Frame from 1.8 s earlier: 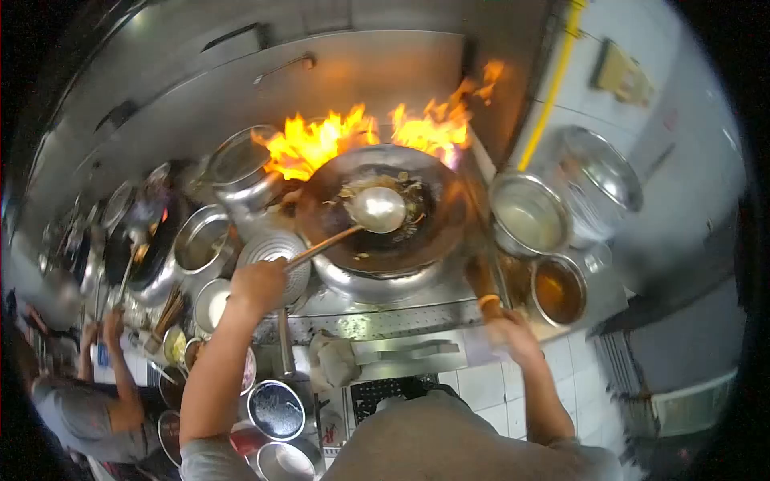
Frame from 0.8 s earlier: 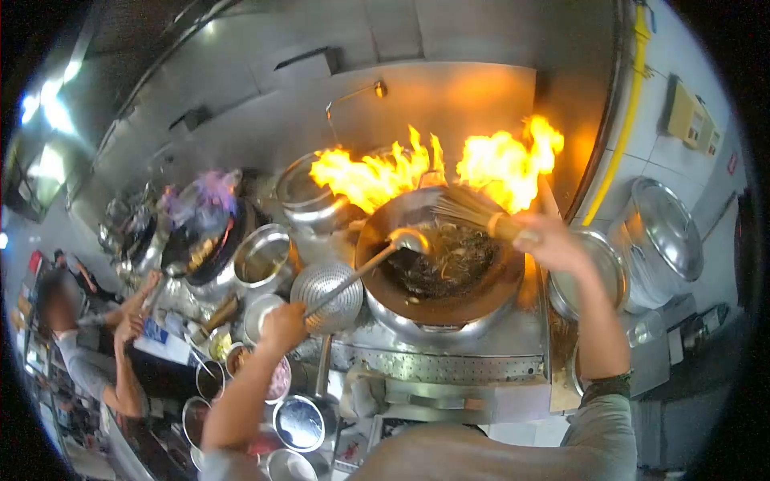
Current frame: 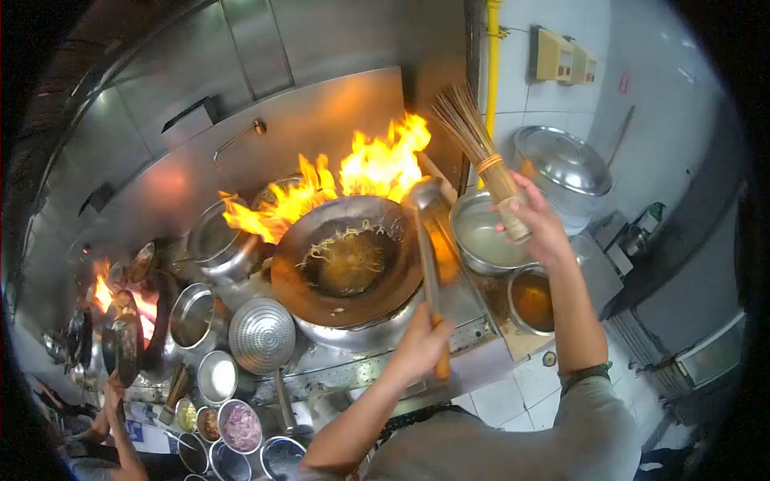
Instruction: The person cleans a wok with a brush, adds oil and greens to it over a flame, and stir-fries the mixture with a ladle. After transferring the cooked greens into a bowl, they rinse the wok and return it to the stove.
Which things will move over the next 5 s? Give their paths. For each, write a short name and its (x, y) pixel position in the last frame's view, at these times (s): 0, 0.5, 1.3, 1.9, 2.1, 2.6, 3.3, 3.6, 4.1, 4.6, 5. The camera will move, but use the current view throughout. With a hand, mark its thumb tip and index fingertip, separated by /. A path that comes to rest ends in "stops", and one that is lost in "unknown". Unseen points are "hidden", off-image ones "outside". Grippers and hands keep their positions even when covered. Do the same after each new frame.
long steel ladle with wooden grip: (428, 265) (468, 239) (487, 222) stops
bamboo wok brush: (484, 156) (357, 286) (346, 241) (320, 259) (324, 268) (371, 272) (379, 237) (373, 225) (351, 237) (381, 231) (382, 293)
grey cloth: (330, 410) (330, 410) (330, 410) (330, 410) (330, 410) (330, 410) (330, 410) (330, 405) (348, 382) (374, 335) (372, 335)
left hand: (450, 324)/(438, 313) (506, 312)/(503, 303) (332, 443)/(316, 424) (317, 441)/(303, 424) (324, 442)/(312, 424) (325, 457)/(314, 440) (327, 420)/(298, 416) (338, 409)/(327, 412) (328, 378)/(341, 368) (347, 316)/(369, 314) (348, 317)/(366, 314)
right hand: (508, 204)/(507, 176) (379, 286)/(371, 272) (378, 245)/(370, 238) (353, 263)/(341, 249) (353, 274)/(343, 258) (402, 275)/(400, 268) (399, 234)/(396, 233) (399, 231)/(394, 230) (381, 233)/(369, 232) (412, 225)/(400, 218) (409, 282)/(394, 274)

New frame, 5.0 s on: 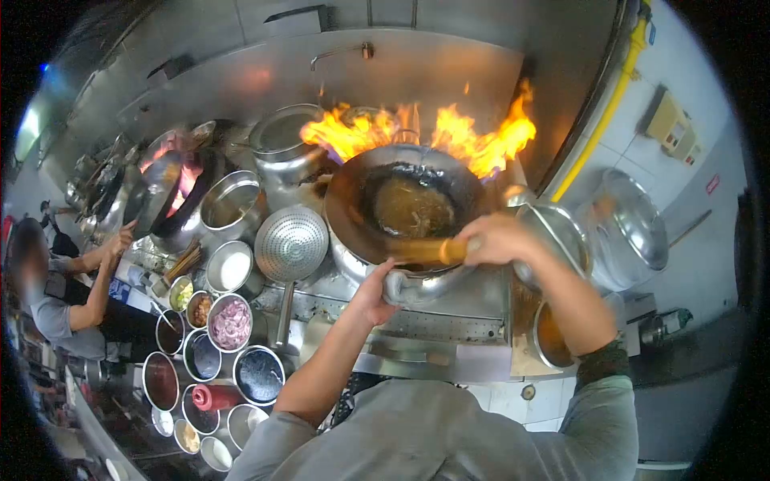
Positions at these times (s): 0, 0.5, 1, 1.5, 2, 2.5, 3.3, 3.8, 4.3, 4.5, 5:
large black wok: (407, 207) (390, 205) (293, 132) (301, 75) (317, 127) (404, 218) (408, 211) stops
long steel ladle with wooden grip: (555, 237) (555, 237) (555, 237) (555, 237) (565, 243) (533, 214) (304, 138) (427, 161) (547, 213) (562, 244) (556, 241)
bamboo wok brush: (433, 251) (506, 212) (502, 326) (493, 315) (482, 316) stops
grey cloth: (405, 287) (350, 282) (283, 180) (298, 94) (295, 154) (388, 292) (316, 340) (324, 334) (325, 339) stops
left hand: (390, 260)/(408, 265) (346, 258)/(355, 259) (283, 166)/(288, 166) (306, 98)/(289, 99) (291, 128)/(294, 131) (379, 270)/(388, 269) (336, 335)/(321, 333) (336, 340)/(321, 332) (401, 326)/(387, 310) (440, 340)/(432, 323) (406, 388)/(398, 372)
right hand: (466, 253)/(455, 239) (536, 260)/(545, 230) (508, 367)/(519, 351) (488, 356)/(504, 338) (575, 307)/(592, 287) (563, 279)/(563, 272) (304, 133)/(310, 134) (463, 185)/(464, 187) (588, 288)/(589, 262) (587, 302)/(588, 281) (464, 347)/(477, 330)

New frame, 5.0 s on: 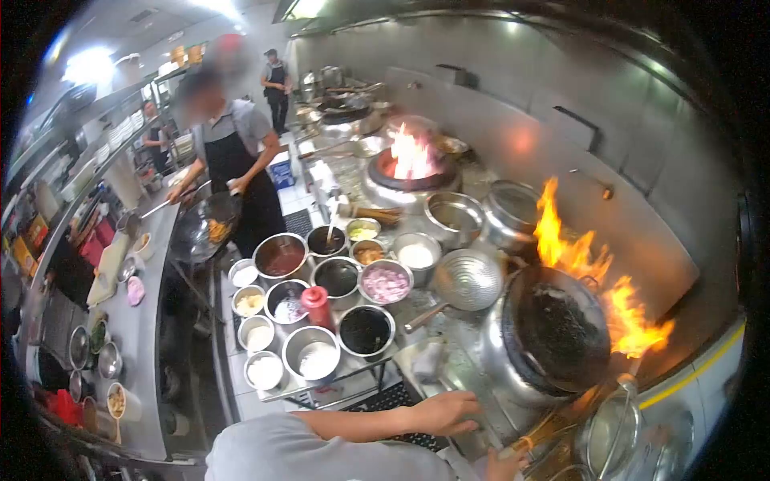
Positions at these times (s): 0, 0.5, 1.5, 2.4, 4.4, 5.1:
large black wok: (557, 328) (557, 328) (557, 328) (554, 330) (544, 308) (556, 332)
bamboo wok brush: (533, 439) (580, 405) (570, 324) (651, 339) hidden (549, 332)
left hand: (473, 426)/(479, 412) (413, 397)/(417, 386) (473, 381)/(472, 371) (544, 387)/(531, 376) (549, 391)/(560, 369) (544, 377)/(549, 369)
right hand: (502, 449)/(522, 446) (571, 443)/(577, 429) (583, 346)/(582, 339) (658, 367)/(664, 355) (550, 353)/(549, 339) (570, 354)/(568, 346)

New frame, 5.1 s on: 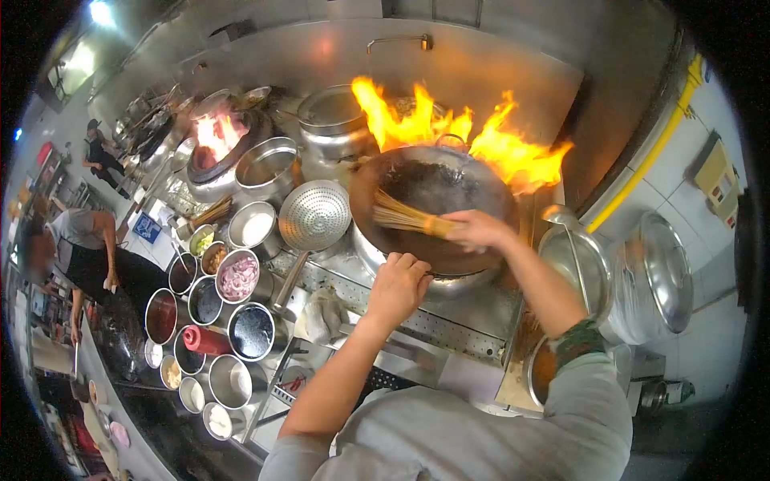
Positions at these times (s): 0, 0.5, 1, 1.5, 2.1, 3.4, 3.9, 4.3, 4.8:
bamboo wok brush: (417, 220) (473, 212) (502, 175) (554, 166) (491, 331) (487, 160) (401, 191) (418, 223) (511, 328)
left hand: (428, 281)/(428, 269) (358, 342)/(359, 312) (300, 347)/(302, 326) (304, 347)/(308, 328) (421, 284)/(417, 268) (343, 199)/(344, 186) (347, 202)/(345, 187) (362, 229)/(356, 214) (440, 292)/(432, 266)
right hand: (454, 232)/(450, 222) (488, 217)/(484, 204) (473, 206)/(485, 203) (532, 197)/(548, 191) (473, 371)/(495, 349) (458, 193)/(469, 171) (428, 212)/(426, 182) (449, 241)/(440, 220) (508, 368)/(528, 343)

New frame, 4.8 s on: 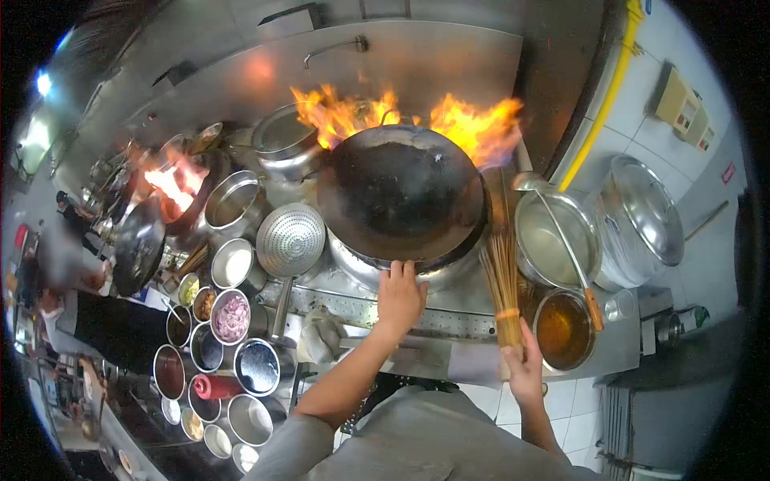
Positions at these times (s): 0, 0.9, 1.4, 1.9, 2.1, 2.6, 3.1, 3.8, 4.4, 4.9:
long steel ladle with wooden grip: (561, 237) (561, 237) (561, 237) (560, 226) (476, 185) (254, 200) (258, 199) (444, 190) (548, 223) (548, 223)
bamboo wok brush: (505, 303) (494, 125) (476, 305) (479, 317) (479, 317) (479, 317) (479, 317) (479, 317) (479, 317) hidden
left hand: (424, 286)/(411, 263) (404, 288)/(401, 269) (408, 284)/(401, 267) (364, 354)/(351, 328) (339, 385)/(327, 365) (252, 407)/(240, 397) (244, 401)/(232, 391) (323, 382)/(313, 364) (388, 394)/(376, 374) (326, 474)/(308, 463)
right hand: (510, 344)/(524, 315) (492, 163)/(498, 142) (481, 348)/(491, 327) (584, 279)/(587, 266) (511, 272)/(507, 240) (257, 215)/(258, 214) (260, 213)/(264, 206) (490, 253)/(480, 218) (576, 280)/(575, 257) (375, 398)/(368, 377)

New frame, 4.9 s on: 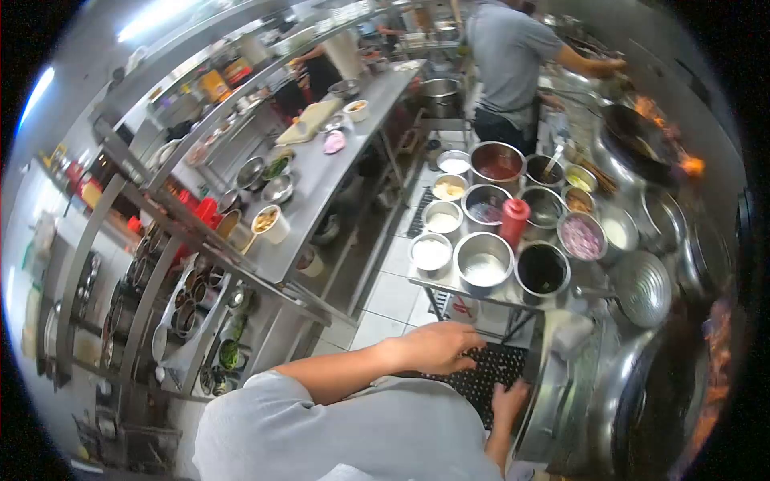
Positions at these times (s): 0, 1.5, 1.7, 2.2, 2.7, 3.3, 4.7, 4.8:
shallow steel bowl: (278, 190) (278, 190) (277, 189) (265, 203) stops
steel mixing bowl: (278, 167) (278, 167) (278, 167) (288, 167) (325, 183) (635, 252) (629, 227) (575, 214)
bunch of leafy greens: (277, 166) (277, 166) (277, 166) (287, 168) (331, 185) (640, 253) (634, 293) (634, 293)
left hand: (469, 364)/(479, 343) (287, 180)/(286, 183) (286, 187)/(282, 190) (272, 209)/(262, 211) (275, 216)/(277, 208) (323, 248)/(328, 239) (577, 224)/(581, 198) (547, 204)/(543, 176)
right hand: (502, 389)/(522, 382) (310, 162)/(315, 160) (294, 163)/(296, 166) (298, 166)/(299, 169) (339, 199)/(340, 199) (630, 274)/(637, 274) (624, 265)/(623, 256) (582, 255)/(579, 243)

